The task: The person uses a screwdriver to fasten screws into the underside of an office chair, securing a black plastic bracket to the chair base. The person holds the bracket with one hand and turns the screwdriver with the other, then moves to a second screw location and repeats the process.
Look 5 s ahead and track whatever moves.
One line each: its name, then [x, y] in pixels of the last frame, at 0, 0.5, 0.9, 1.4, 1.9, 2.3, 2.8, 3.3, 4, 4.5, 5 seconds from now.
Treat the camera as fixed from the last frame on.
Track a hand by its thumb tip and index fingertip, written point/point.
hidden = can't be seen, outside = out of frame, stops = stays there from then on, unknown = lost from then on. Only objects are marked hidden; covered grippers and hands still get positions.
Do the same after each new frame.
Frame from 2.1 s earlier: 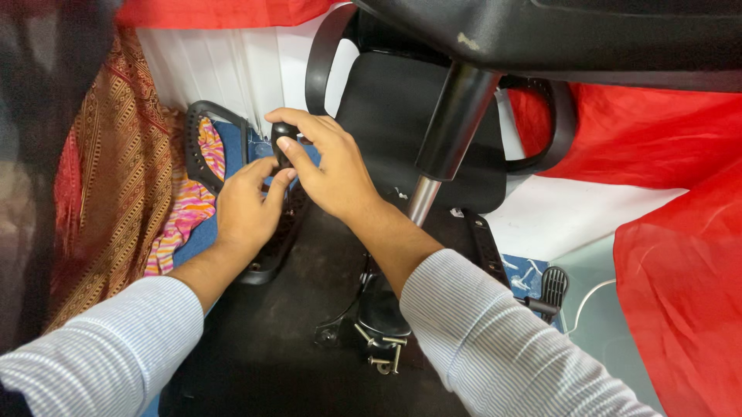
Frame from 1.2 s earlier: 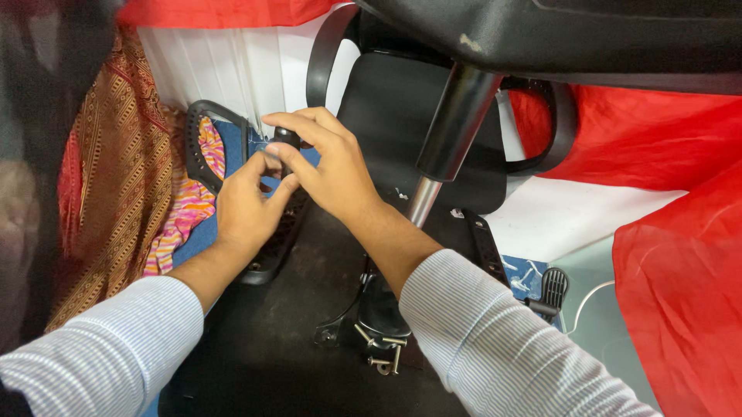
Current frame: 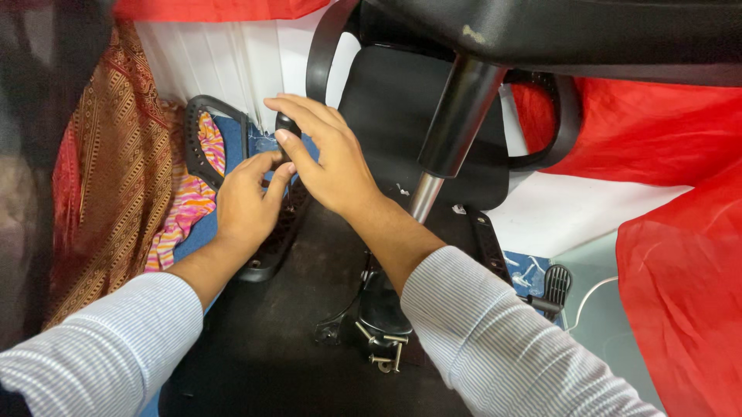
left hand: [292, 166]/[282, 159] [289, 165]/[282, 150] [302, 178]/[277, 168] [293, 168]/[282, 162] [287, 164]/[282, 150] [298, 175]/[275, 171] [294, 168]/[284, 161] [290, 165]/[280, 159] [290, 164]/[280, 154] [298, 171]/[276, 159] [297, 172]/[277, 165]

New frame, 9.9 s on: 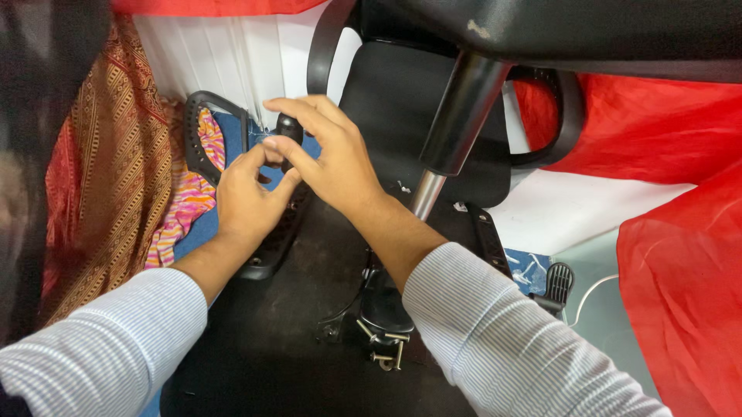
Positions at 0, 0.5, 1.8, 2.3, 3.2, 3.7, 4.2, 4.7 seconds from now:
right hand: [273, 143]/[272, 104] [280, 137]/[269, 93] [279, 139]/[274, 107] [279, 136]/[275, 100] stops

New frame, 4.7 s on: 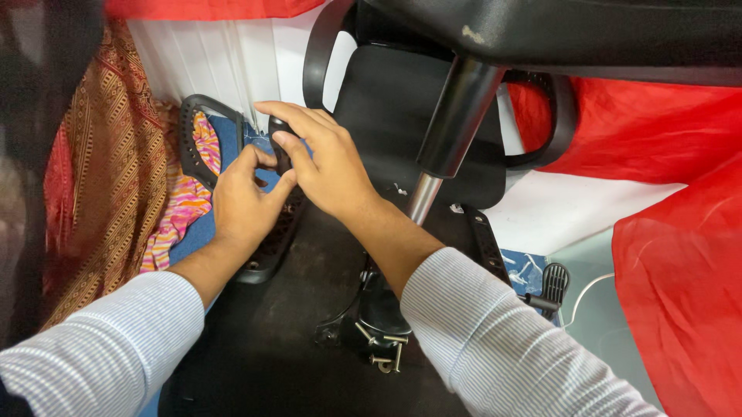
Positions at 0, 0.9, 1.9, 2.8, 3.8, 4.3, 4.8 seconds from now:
left hand: [297, 175]/[271, 167] [296, 170]/[271, 161] [285, 162]/[276, 156] [293, 165]/[271, 161] [300, 174]/[275, 164] [292, 169]/[273, 162] [285, 163]/[279, 154]

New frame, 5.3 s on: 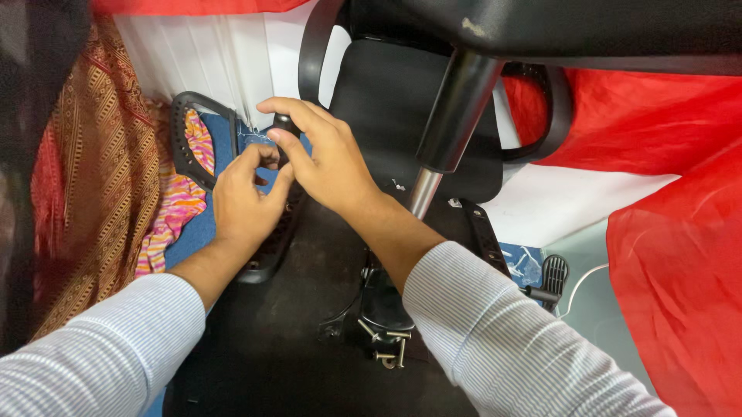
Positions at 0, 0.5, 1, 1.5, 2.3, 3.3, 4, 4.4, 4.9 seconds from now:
left hand: [293, 166]/[277, 157] [291, 164]/[274, 157] [287, 165]/[271, 163] [294, 171]/[270, 160] [289, 163]/[268, 158] [283, 167]/[274, 158] [309, 205]/[286, 186] [294, 207]/[285, 199] [299, 205]/[274, 205]
right hand: [275, 136]/[265, 104] [279, 138]/[268, 95] [270, 146]/[265, 102] [272, 138]/[258, 99] [269, 133]/[252, 94] [266, 145]/[267, 92] [279, 140]/[265, 95] [264, 151]/[256, 110] [261, 153]/[254, 112]

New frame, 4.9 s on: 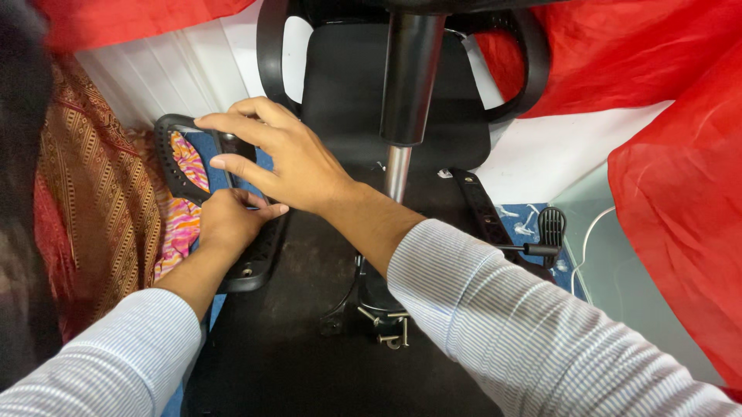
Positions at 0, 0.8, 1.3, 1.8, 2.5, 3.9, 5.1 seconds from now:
black-handled screwdriver: [246, 159] [246, 157] [241, 152] [266, 118] [505, 162] [452, 278] [561, 262]
silver screw: [270, 207] [266, 205] hidden hidden [372, 323] [409, 353] hidden
left hand: [283, 210]/[260, 214] [275, 209]/[261, 208] [276, 202]/[258, 207] [269, 190]/[268, 188] [377, 334]/[371, 316] [403, 352]/[403, 337] [248, 191]/[271, 175]
right hand: [222, 166]/[207, 127] [233, 152]/[209, 97] [226, 149]/[205, 93] [256, 106]/[254, 58] [562, 128]/[597, 79] [464, 214]/[450, 196] [609, 227]/[579, 219]

